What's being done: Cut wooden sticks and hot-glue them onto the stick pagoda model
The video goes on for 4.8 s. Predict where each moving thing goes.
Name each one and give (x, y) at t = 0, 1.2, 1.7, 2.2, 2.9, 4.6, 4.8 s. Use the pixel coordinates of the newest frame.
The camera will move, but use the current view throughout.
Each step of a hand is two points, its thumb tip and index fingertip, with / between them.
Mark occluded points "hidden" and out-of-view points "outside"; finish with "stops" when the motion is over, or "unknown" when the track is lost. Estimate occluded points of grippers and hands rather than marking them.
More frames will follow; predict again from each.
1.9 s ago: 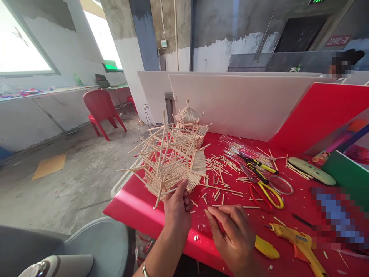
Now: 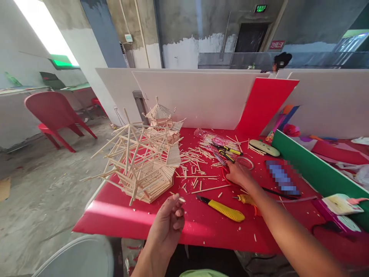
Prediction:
red-handled scissors: (224, 165) (188, 216) (190, 216) (192, 217) (219, 167) (204, 165) (204, 165)
yellow hot glue gun: (249, 200) (249, 200) (249, 200) (249, 200) (249, 200) hidden (196, 175)
short wooden stick piece: (179, 199) (171, 198) (172, 197) (175, 197) (168, 199) (164, 183) (163, 180)
left hand: (179, 194)/(175, 199) (169, 200)/(165, 205) (171, 200)/(166, 205) (173, 195)/(171, 200) (172, 201)/(168, 198) (165, 183)/(161, 184) (165, 181)/(161, 182)
right hand: (225, 167)/(227, 163) (191, 220)/(189, 196) (192, 220)/(190, 197) (192, 220)/(191, 198) (223, 169)/(225, 162) unknown

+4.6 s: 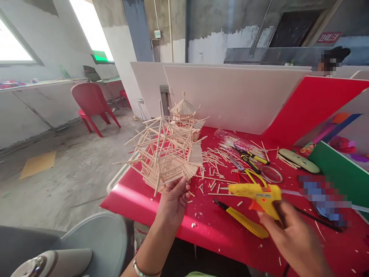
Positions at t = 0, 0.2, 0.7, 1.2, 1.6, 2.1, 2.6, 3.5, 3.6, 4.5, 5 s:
yellow hot glue gun: hidden (231, 178) (206, 162) (201, 161) (199, 161) (199, 162) (200, 161) (204, 167) (205, 167) (209, 172) (208, 173)

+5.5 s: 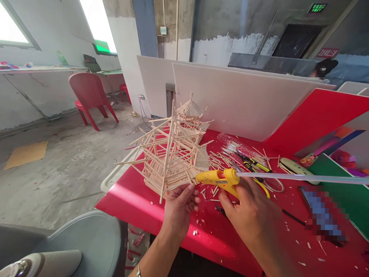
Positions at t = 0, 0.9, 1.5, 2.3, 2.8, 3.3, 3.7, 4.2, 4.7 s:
yellow hot glue gun: (223, 179) (224, 179) (268, 192) (277, 215) (280, 222) stops
short wooden stick piece: (192, 182) (193, 182) (189, 174) hidden hidden hidden hidden hidden hidden
short wooden stick piece: hidden hidden hidden hidden hidden (210, 198) (197, 212) (200, 205) (209, 197)
left hand: (197, 186)/(193, 188) (197, 184)/(195, 188) (189, 174)/(192, 186) (205, 205)/(201, 210) (198, 204)/(196, 217) (199, 207)/(200, 204) (198, 212)/(197, 208) (207, 211)/(203, 207) (213, 196)/(200, 196)
right hand: (227, 186)/(230, 182) (225, 186)/(231, 182) (260, 201)/(262, 199) (283, 222)/(285, 224) (224, 188)/(227, 192) (215, 198)/(210, 202) (200, 214)/(197, 215) (205, 212)/(204, 228) (216, 200)/(213, 210)

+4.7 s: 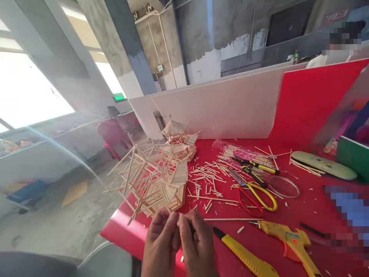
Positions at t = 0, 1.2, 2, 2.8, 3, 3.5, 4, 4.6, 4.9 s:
short wooden stick piece: (176, 218) (184, 219) (168, 223) (204, 192) stops
left hand: (175, 216)/(171, 217) (183, 224)/(186, 245) (164, 231)/(168, 226) (204, 193)/(207, 198) stops
right hand: (181, 221)/(181, 232) (190, 211)/(186, 226) (172, 245)/(165, 225) unknown

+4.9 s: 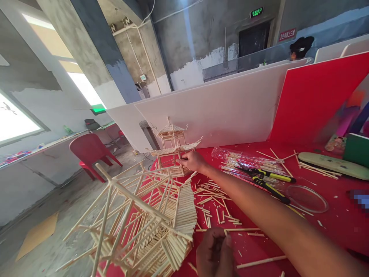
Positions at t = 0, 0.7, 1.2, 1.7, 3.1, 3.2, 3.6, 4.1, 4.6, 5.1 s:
short wooden stick piece: (225, 232) (219, 231) (219, 231) (220, 230) (221, 234) (215, 233) (213, 267) outside outside outside
left hand: (228, 236)/(230, 242) (223, 234)/(222, 237) (220, 235)/(220, 237) (221, 235)/(221, 235) (221, 238)/(225, 245) (217, 235)/(221, 241) (215, 274)/outside outside outside outside

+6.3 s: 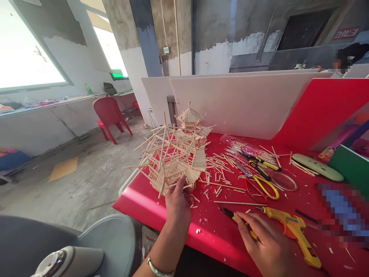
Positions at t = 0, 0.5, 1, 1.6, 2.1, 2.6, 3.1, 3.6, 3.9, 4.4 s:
yellow hot glue gun: (291, 225) (288, 222) (289, 222) (277, 193) (254, 177) (265, 182) (262, 183) (276, 190) (247, 194) (231, 188)
left hand: (186, 175)/(182, 181) (189, 174)/(184, 181) (190, 176)/(184, 180) (212, 202)/(215, 203) (213, 177)/(208, 172) (209, 182)/(207, 180) (213, 180)/(209, 175) (219, 203)/(220, 204) (191, 190)/(189, 192) (190, 183)/(187, 182)
right hand: (240, 220)/(239, 215) (284, 225)/(283, 220) (291, 233)/(295, 233) (274, 207)/(274, 204) (249, 185)/(245, 183) (258, 188)/(250, 187) (255, 190)/(248, 186) (269, 201)/(261, 197) (244, 206)/(240, 199) (230, 202)/(231, 196)

